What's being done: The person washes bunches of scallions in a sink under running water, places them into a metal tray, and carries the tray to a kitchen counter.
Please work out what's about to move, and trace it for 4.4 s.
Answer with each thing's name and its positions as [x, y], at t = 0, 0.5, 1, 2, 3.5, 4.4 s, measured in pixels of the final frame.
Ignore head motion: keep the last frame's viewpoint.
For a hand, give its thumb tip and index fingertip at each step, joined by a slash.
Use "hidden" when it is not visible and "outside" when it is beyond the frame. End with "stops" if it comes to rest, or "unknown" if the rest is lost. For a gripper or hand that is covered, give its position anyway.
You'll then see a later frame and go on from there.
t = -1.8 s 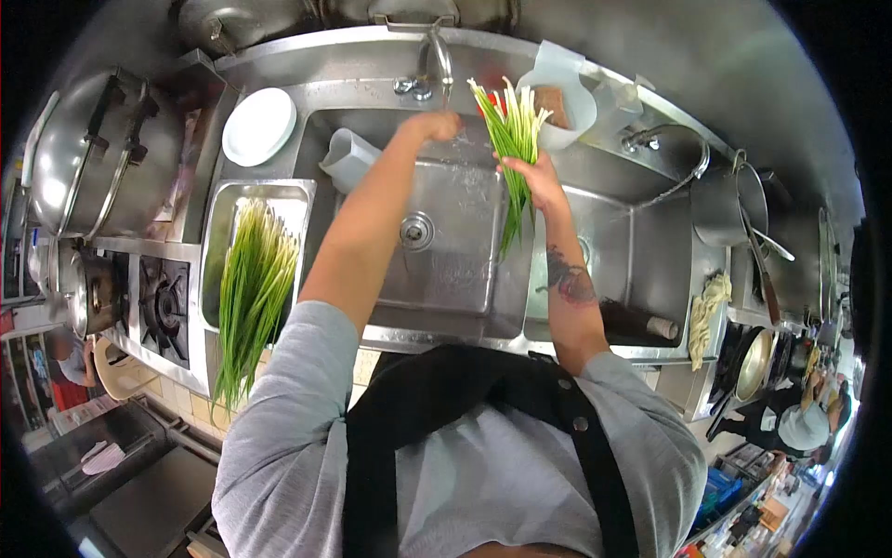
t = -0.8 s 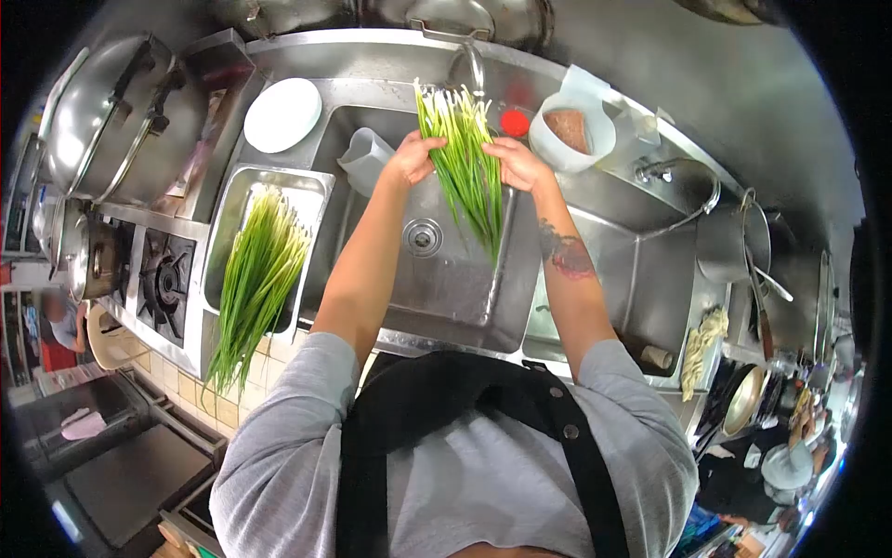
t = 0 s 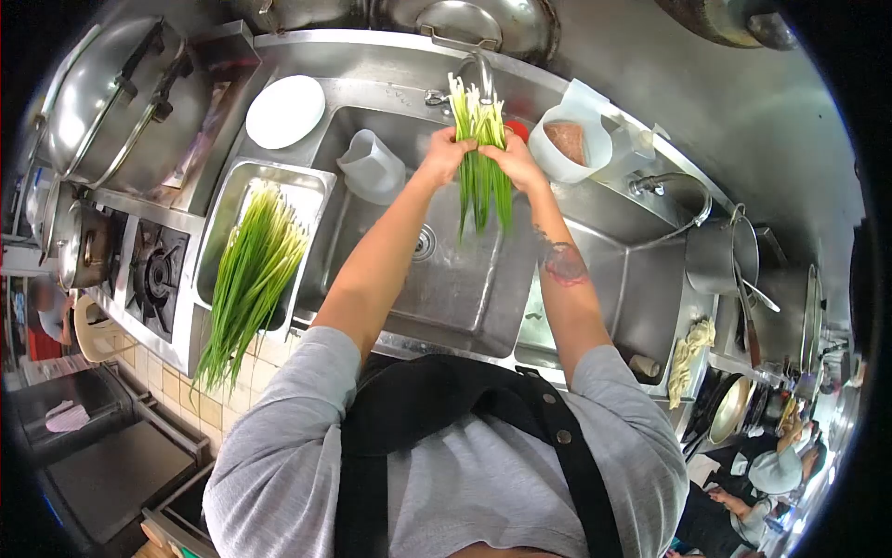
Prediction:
small bunch of scallions: [479, 146] [481, 148] [491, 139] [477, 158] [460, 158] [468, 158]
left hand: [477, 144]/[476, 134] [475, 141]/[477, 137] [483, 123]/[490, 119] [463, 140]/[466, 135] [461, 146]/[461, 134] [458, 136]/[470, 134]
right hand: [479, 148]/[481, 132] [480, 160]/[485, 138] [479, 151]/[488, 125] [481, 159]/[477, 138] [465, 144]/[457, 138] [475, 150]/[471, 138]

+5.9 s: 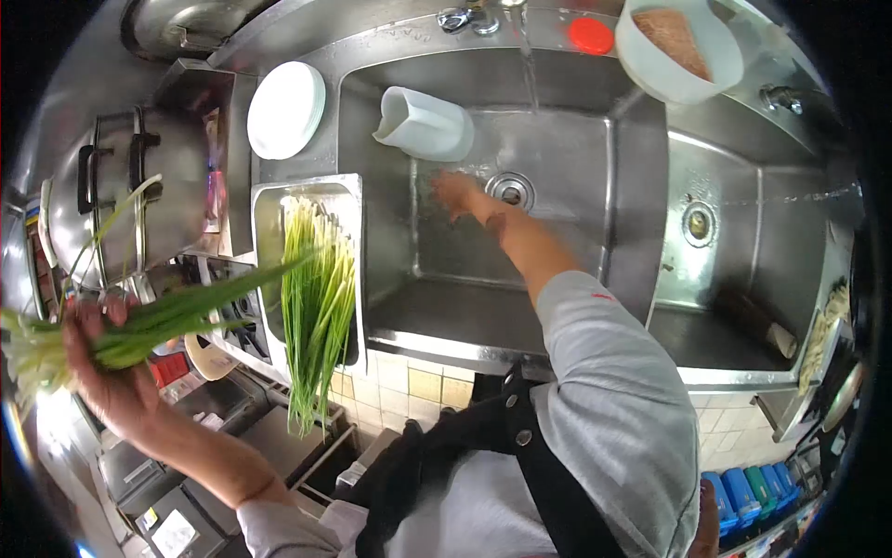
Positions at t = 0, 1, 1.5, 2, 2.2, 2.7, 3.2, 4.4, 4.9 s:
small bunch of scallions: [132, 332] [298, 272] hidden hidden hidden hidden hidden hidden hidden
left hand: [66, 336]/[81, 327] [304, 277]/[280, 261] [286, 314]/[257, 286] [293, 337]/[272, 310] [294, 343]/[270, 316] [291, 362]/[269, 332] [280, 369]/[260, 341] [287, 368]/[265, 338] [300, 379]/[274, 351]
right hand: [456, 215]/[434, 196] [459, 246]/[451, 240] [510, 193]/[507, 188] [505, 199]/[506, 198] [504, 200]/[504, 199] [511, 197]/[511, 194] [558, 252]/[560, 231] [507, 276]/[500, 272] [470, 276]/[464, 274]

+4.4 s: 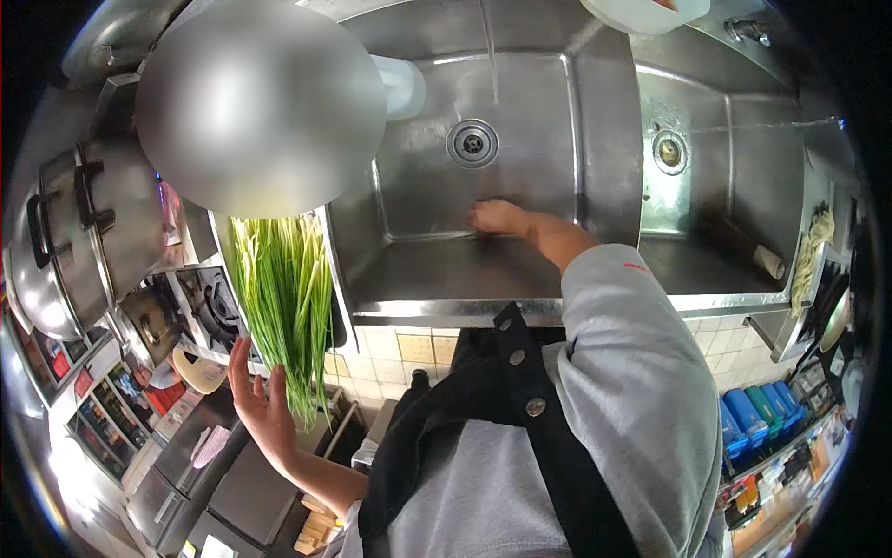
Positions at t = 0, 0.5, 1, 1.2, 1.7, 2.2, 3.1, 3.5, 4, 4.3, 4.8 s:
scallion scraps: hidden hidden [471, 175] [485, 167] [366, 415] [289, 496] hidden hidden hidden hidden hidden
left hand: [277, 368]/[247, 341] [292, 375]/[260, 352] [314, 459]/[279, 453] [349, 470]/[320, 467] [394, 514]/[378, 513] [427, 540]/[419, 541] [408, 543]/[410, 543] [390, 535]/[379, 533] [351, 512]/[329, 505] [350, 497]/[325, 488] [367, 379]/[354, 327]
right hand: [482, 225]/[473, 223] [444, 231]/[437, 231] [471, 178]/[471, 174] [482, 175]/[478, 172] [364, 415]/[359, 413] [301, 496]/[299, 494] [354, 434]/[356, 430] [337, 410]/[338, 404] [343, 423]/[342, 416] [410, 140]/[404, 137] [478, 34]/[484, 27]

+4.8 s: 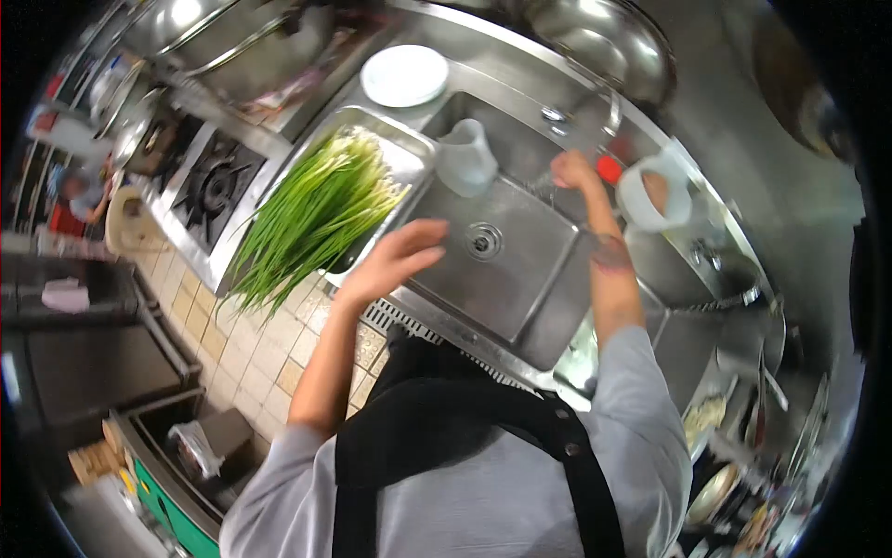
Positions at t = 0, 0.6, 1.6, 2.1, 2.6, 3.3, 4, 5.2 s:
rectangular metal tray: [346, 193] [346, 193] [346, 193] [346, 193] [346, 193] [350, 190] [440, 217] [578, 244]
large pile of scallions: [318, 212] [318, 212] [318, 212] [318, 212] [318, 212] [325, 213] [412, 249] [469, 279]
left hand: [438, 254]/[445, 228] [589, 158]/[582, 168] [557, 107]/[549, 115] [554, 120]/[550, 103] [476, 106]/[472, 104] [291, 177]/[277, 181] [367, 200]/[362, 198] [551, 329]/[546, 324]
right hand: [556, 177]/[560, 176] [579, 180]/[582, 178] [554, 159]/[549, 162] [553, 166]/[548, 170] [549, 224]/[551, 212] [361, 241]/[385, 238] [488, 290]/[521, 287] [549, 284]/[554, 263]

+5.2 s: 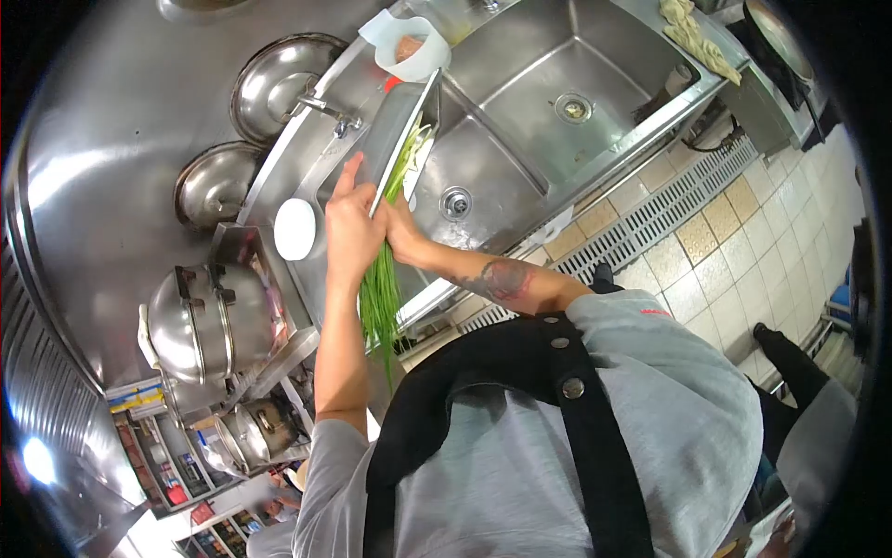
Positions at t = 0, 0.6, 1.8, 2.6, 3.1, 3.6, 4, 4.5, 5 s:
rectangular metal tray: [393, 146] [464, 112] hidden hidden hidden hidden hidden hidden hidden
large pile of scallions: [386, 244] [435, 217] [835, 270] hidden hidden hidden hidden hidden hidden
left hand: [376, 204]/[364, 210] [434, 171]/[424, 169] unknown
right hand: [373, 191]/[375, 180] [423, 154]/[425, 139] unknown

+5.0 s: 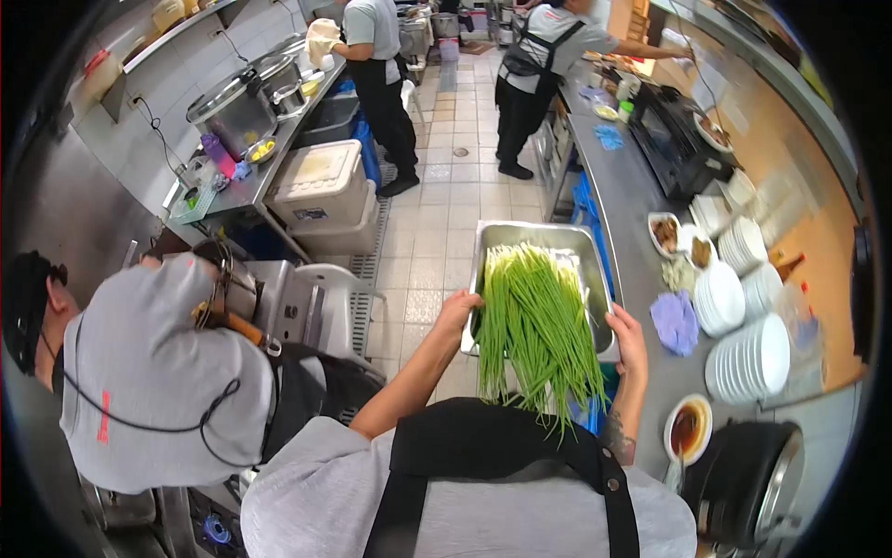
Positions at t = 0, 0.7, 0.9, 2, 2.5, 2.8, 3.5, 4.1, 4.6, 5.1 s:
rectangular metal tray: [539, 289] [431, 128] [391, 104] [335, 101] [302, 98] [306, 116] stops
large pile of scallions: [535, 324] [440, 156] [404, 139] [348, 122] [314, 115] [321, 130] [318, 113] stops
left hand: [480, 301]/[485, 296] [399, 188]/[400, 188] [372, 171]/[371, 172] [339, 179]/[338, 184] [312, 169]/[311, 172] [315, 171]/[316, 174] [375, 152]/[374, 163] [338, 31]/[343, 22] [332, 19]/[344, 10] [330, 20]/[340, 11]
right hand: [609, 315]/[604, 303] [495, 138]/[493, 148] [484, 162]/[486, 172] [430, 132]/[432, 133] [374, 127]/[373, 129] [394, 128]/[395, 130] [405, 118]/[405, 120] [388, 102]/[386, 103] unknown

